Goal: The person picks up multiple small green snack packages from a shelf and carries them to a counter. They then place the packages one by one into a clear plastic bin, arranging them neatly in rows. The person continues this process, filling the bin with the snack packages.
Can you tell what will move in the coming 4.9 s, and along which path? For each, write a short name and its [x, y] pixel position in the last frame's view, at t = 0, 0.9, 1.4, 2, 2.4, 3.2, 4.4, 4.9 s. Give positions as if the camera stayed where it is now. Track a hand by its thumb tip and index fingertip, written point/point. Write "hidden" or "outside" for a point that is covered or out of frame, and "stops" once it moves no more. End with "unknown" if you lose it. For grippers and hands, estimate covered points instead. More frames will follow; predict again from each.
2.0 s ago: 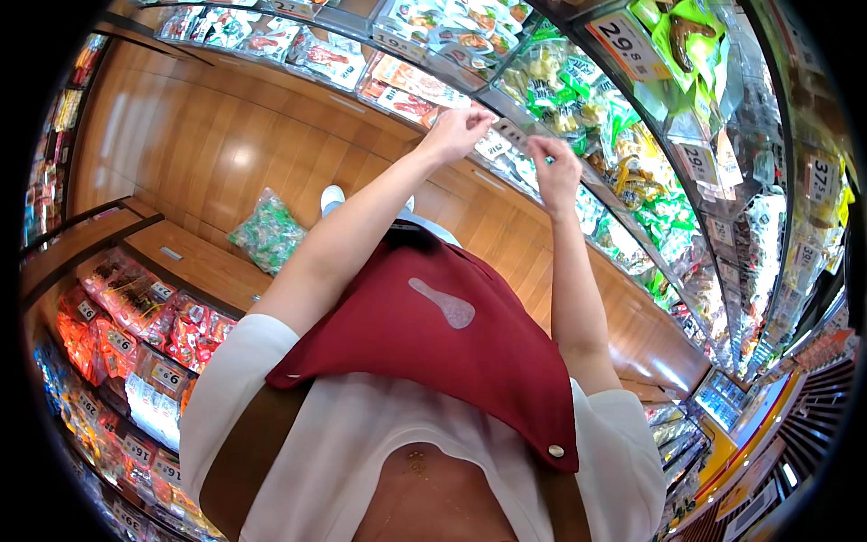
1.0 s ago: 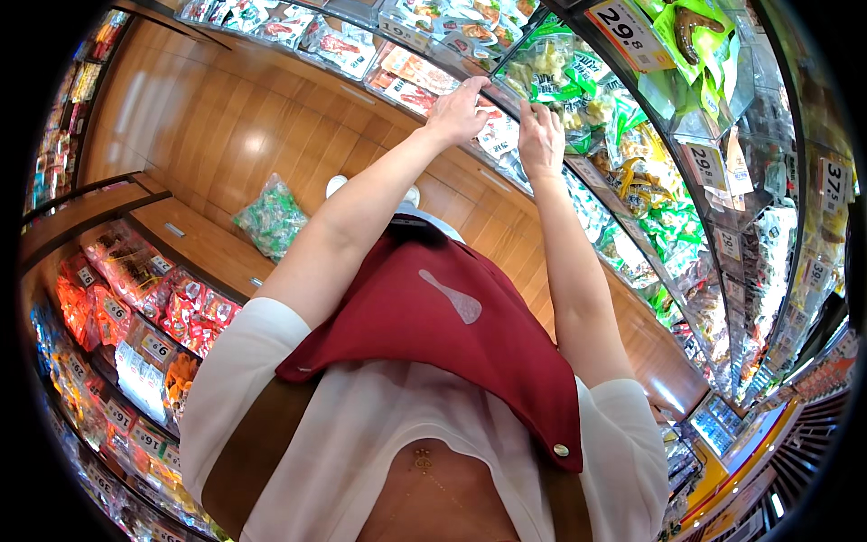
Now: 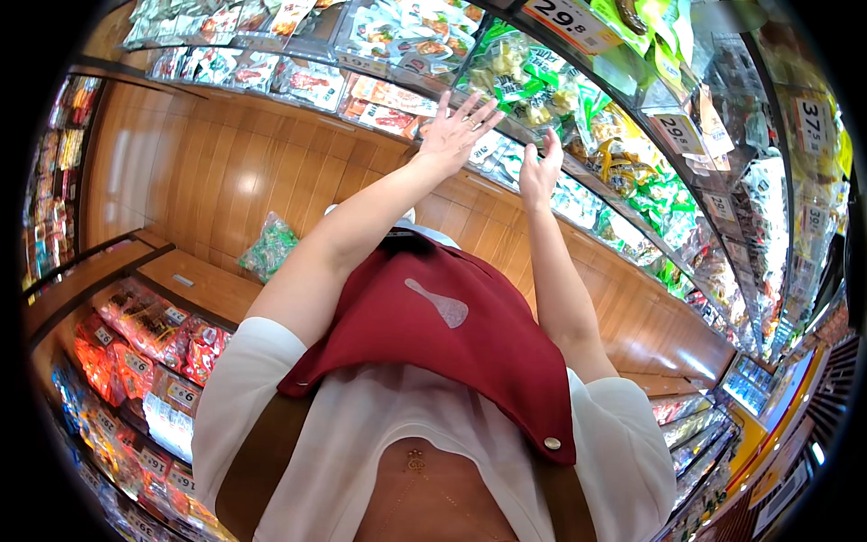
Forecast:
clear bin full of green snack packs: [522, 84] [516, 100] [509, 142] [502, 138] [493, 145] [390, 223] [335, 131] [306, 154]
large plastic bag of green snack packs: [270, 248] [270, 248] [270, 248] [270, 248] [270, 248] [270, 248] [270, 248] [284, 271]
left hand: [469, 134]/[502, 115] [334, 190]/[340, 180] [442, 128]/[440, 84] [426, 128]/[434, 85] [431, 135]/[444, 87] [321, 264]/[305, 207] [322, 301]/[327, 299] [286, 301]/[298, 291]
right hand: [530, 146]/[554, 130] [508, 120]/[495, 116] [476, 210]/[465, 205] [553, 176]/[548, 157] [526, 173]/[521, 174] [465, 247]/[457, 234] [338, 139]/[340, 129] [314, 148]/[312, 137]

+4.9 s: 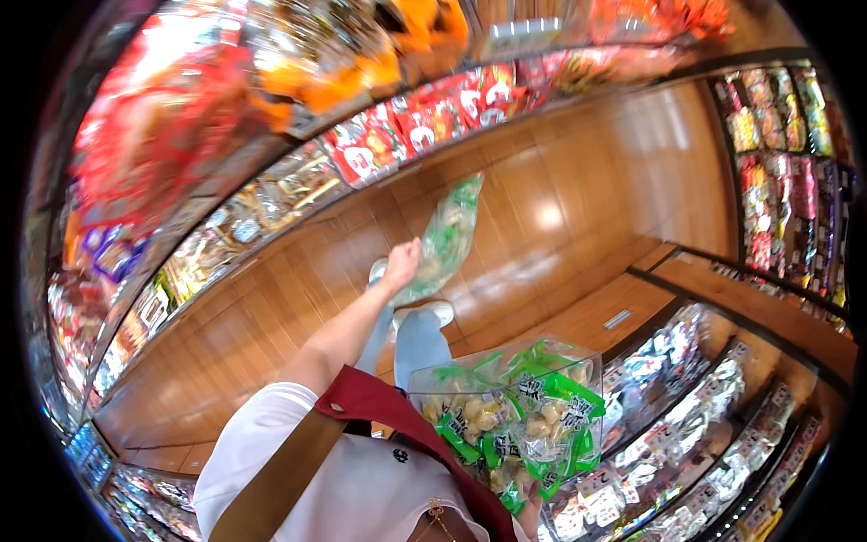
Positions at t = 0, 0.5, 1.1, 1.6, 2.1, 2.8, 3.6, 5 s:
clear bin full of green snack packs: [515, 420] [513, 417] [200, 442] [137, 421] [125, 427] [114, 436] [99, 432] [94, 440]
large plastic bag of green snack packs: [444, 241] [281, 390] [259, 487] [255, 473] [248, 454] [212, 467] [160, 457] [137, 457]
left hand: [418, 238]/[415, 259] [286, 384]/[299, 386] [242, 484]/[254, 478] [272, 489]/[281, 482] [265, 469]/[270, 461] [217, 474]/[221, 469] [168, 466]/[171, 463] [140, 464]/[142, 463]
right hand: [514, 480]/[521, 467] [542, 468]/[553, 438] [248, 486]/[234, 437] [127, 415]/[119, 397] [102, 404]/[102, 402] [99, 426]/[99, 421] [90, 427]/[89, 422] [89, 437]/[88, 433]

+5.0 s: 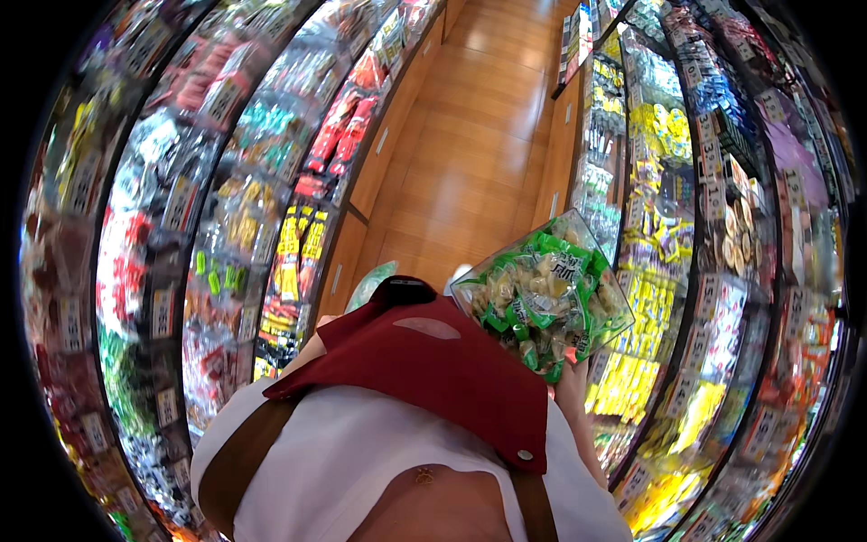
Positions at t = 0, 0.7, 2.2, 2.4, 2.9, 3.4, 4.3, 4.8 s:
clear bin full of green snack packs: [542, 295] [567, 74] outside outside outside outside outside outside
large plastic bag of green snack packs: [371, 285] [421, 122] hidden hidden hidden hidden hidden outside
left hand: [346, 315]/[345, 322] [389, 142]/[385, 154] unknown
right hand: [559, 359]/[572, 340] [597, 115]/[599, 108] outside outside outside outside outside outside

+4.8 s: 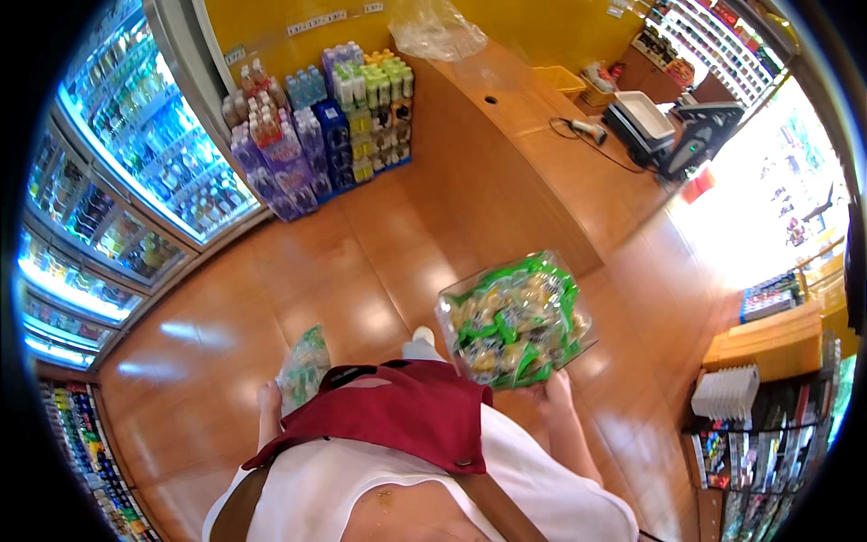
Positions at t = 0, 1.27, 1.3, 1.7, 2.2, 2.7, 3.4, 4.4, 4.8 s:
clear bin full of green snack packs: [515, 322] [525, 106] stops
large plastic bag of green snack packs: [303, 369] [438, 1] [432, 7] [439, 41] [438, 50] [438, 27] stops
clear plastic bin: hidden [503, 62] [503, 62] [503, 62] [503, 62] [503, 62] [498, 62] [456, 60] [469, 47]
19.8 price tag: hidden hidden hidden hidden hidden [485, 107] [488, 83] [501, 94] [499, 74]
left hand: [272, 378]/[270, 385] outside outside [431, 26]/[428, 36] [420, 41]/[413, 40] [481, 62]/[492, 59] [479, 66]/[480, 65] [419, 39]/[420, 44] [467, 62]/[466, 55]
right hand: [539, 357]/[532, 350] [549, 135]/[546, 143] [549, 137]/[546, 145] [576, 165]/[575, 177] [533, 101]/[539, 104] [482, 108]/[486, 105] [501, 82]/[505, 84] [512, 92]/[515, 94] [511, 74]/[516, 75]

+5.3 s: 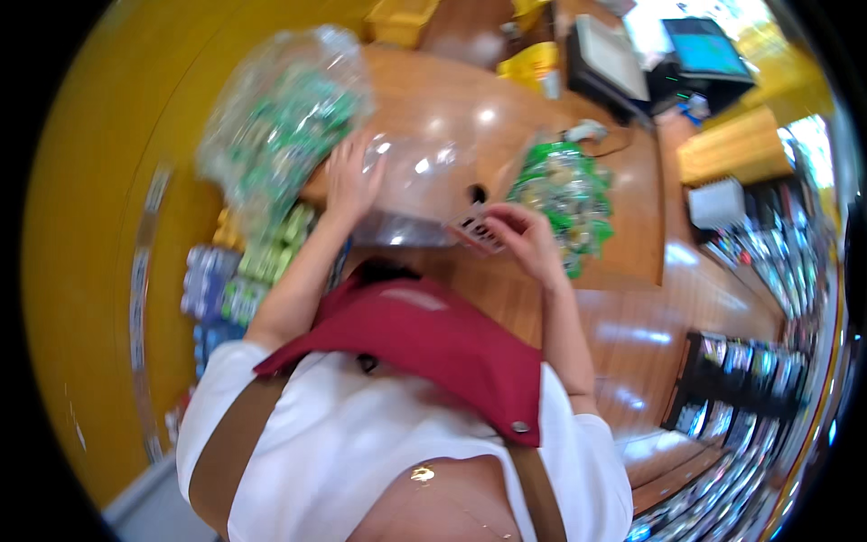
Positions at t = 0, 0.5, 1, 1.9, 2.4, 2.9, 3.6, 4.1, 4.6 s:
clear bin full of green snack packs: [559, 201] [559, 201] [559, 201] [559, 201] [559, 201] [559, 201] [543, 200] [430, 159] [401, 152]
clear plastic bin: [417, 183] [421, 163] [421, 160] [418, 161] [409, 179] [457, 141] [630, 372] [555, 306] [494, 303]
19.8 price tag: [480, 230] [369, 229] [374, 222] [370, 215] [366, 222] [400, 200] [625, 376] [543, 363] [451, 350]
left hand: [382, 158]/[369, 130] [372, 173]/[369, 138] [367, 175]/[369, 136] [382, 165]/[379, 131] [383, 158]/[370, 136] [411, 139]/[420, 77] [482, 180]/[488, 159] [366, 164]/[361, 137] [344, 149]/[341, 126]
right hand: [490, 221]/[485, 213] [375, 232]/[374, 226] [384, 230]/[380, 224] [387, 223]/[380, 216] [377, 231]/[367, 211] [427, 212]/[412, 191] [610, 381]/[610, 374] [551, 372]/[540, 354] [473, 358]/[459, 345]

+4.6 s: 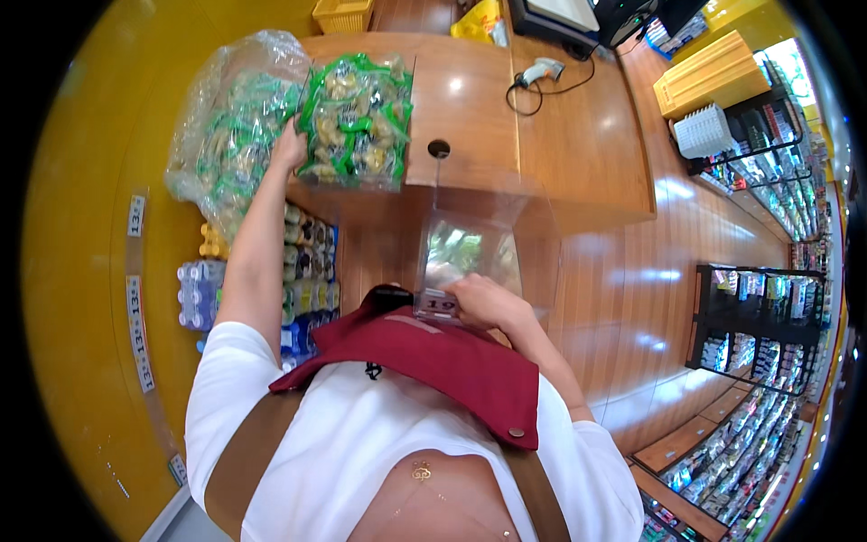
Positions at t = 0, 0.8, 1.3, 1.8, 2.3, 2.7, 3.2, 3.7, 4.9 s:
clear plastic bin: [474, 251] [458, 241] stops
small green snack pack: hidden [343, 139] [330, 137] [305, 165] [337, 178] [443, 194] [456, 191] [435, 202] [422, 197]
small green snack pack: hidden hidden hidden [390, 119] [451, 119] [489, 159] [528, 134] [473, 196] [482, 193]
left hand: [303, 134]/[297, 113] [367, 144]/[315, 128] [318, 150]/[319, 137] [284, 171]/[311, 153] [295, 159]/[357, 148] [460, 184]/[445, 150] [455, 203]/[459, 165] [438, 187]/[444, 183] [420, 147]/[399, 117]
right hand: [460, 309]/[443, 298] [442, 303]/[419, 289] [562, 221]/[542, 215] [388, 120]/[402, 103] [473, 114]/[468, 105] [511, 173]/[500, 138] [532, 139]/[530, 125] [477, 197]/[467, 190] [445, 143]/[444, 122]

